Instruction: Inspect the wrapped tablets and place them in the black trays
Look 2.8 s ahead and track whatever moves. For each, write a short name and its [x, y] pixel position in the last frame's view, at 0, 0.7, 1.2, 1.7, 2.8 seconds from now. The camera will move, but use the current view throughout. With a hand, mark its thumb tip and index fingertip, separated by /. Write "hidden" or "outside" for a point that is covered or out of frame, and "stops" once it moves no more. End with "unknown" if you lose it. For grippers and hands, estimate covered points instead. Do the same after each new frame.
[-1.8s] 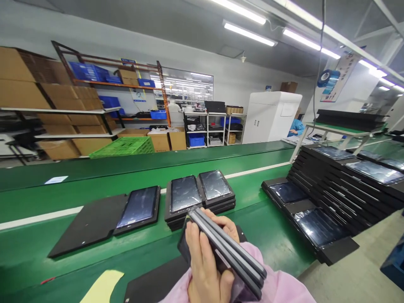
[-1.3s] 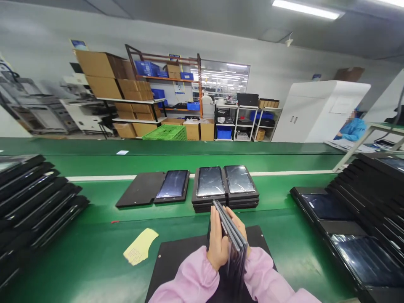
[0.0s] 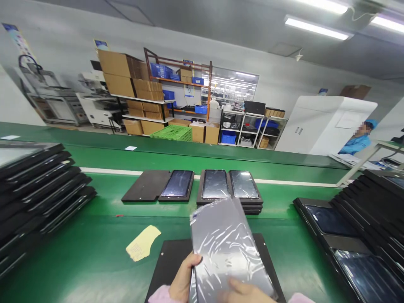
plastic-wrapped gray tablet: [229, 252] [227, 262] [233, 250] [223, 254] [261, 259]
left hand: [204, 257]/[209, 245] [208, 279]/[209, 257] [214, 274]/[216, 249] [208, 274]/[209, 259] [178, 277]/[179, 270]

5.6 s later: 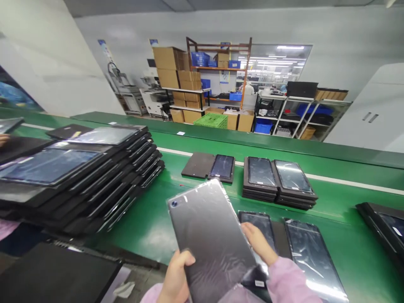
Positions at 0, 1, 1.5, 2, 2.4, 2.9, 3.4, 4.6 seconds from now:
plastic-wrapped gray tablet: [259, 240] [259, 240] [259, 240] [259, 240] [259, 240] [259, 240] [259, 240] [239, 252]
plastic-wrapped gray tablet: [210, 242] [244, 235] [214, 209] [208, 192] [196, 166] [191, 167] hidden [257, 171]
plastic-wrapped gray tablet: [222, 167] [222, 167] [222, 167] [222, 167] [222, 167] [218, 168] hidden [295, 175]
black foam tray: [209, 167] [209, 167] [209, 167] [209, 167] [210, 166] [204, 168] hidden [275, 174]
left hand: [197, 260]/[195, 251] [218, 268]/[219, 252] [217, 229]/[217, 217] [194, 189]/[196, 191] [191, 158]/[190, 160] unknown
right hand: [242, 226]/[238, 231] [221, 251]/[219, 277] [209, 231]/[215, 203] [221, 184]/[221, 184] [229, 174]/[235, 175] [226, 171]/[231, 173] unknown

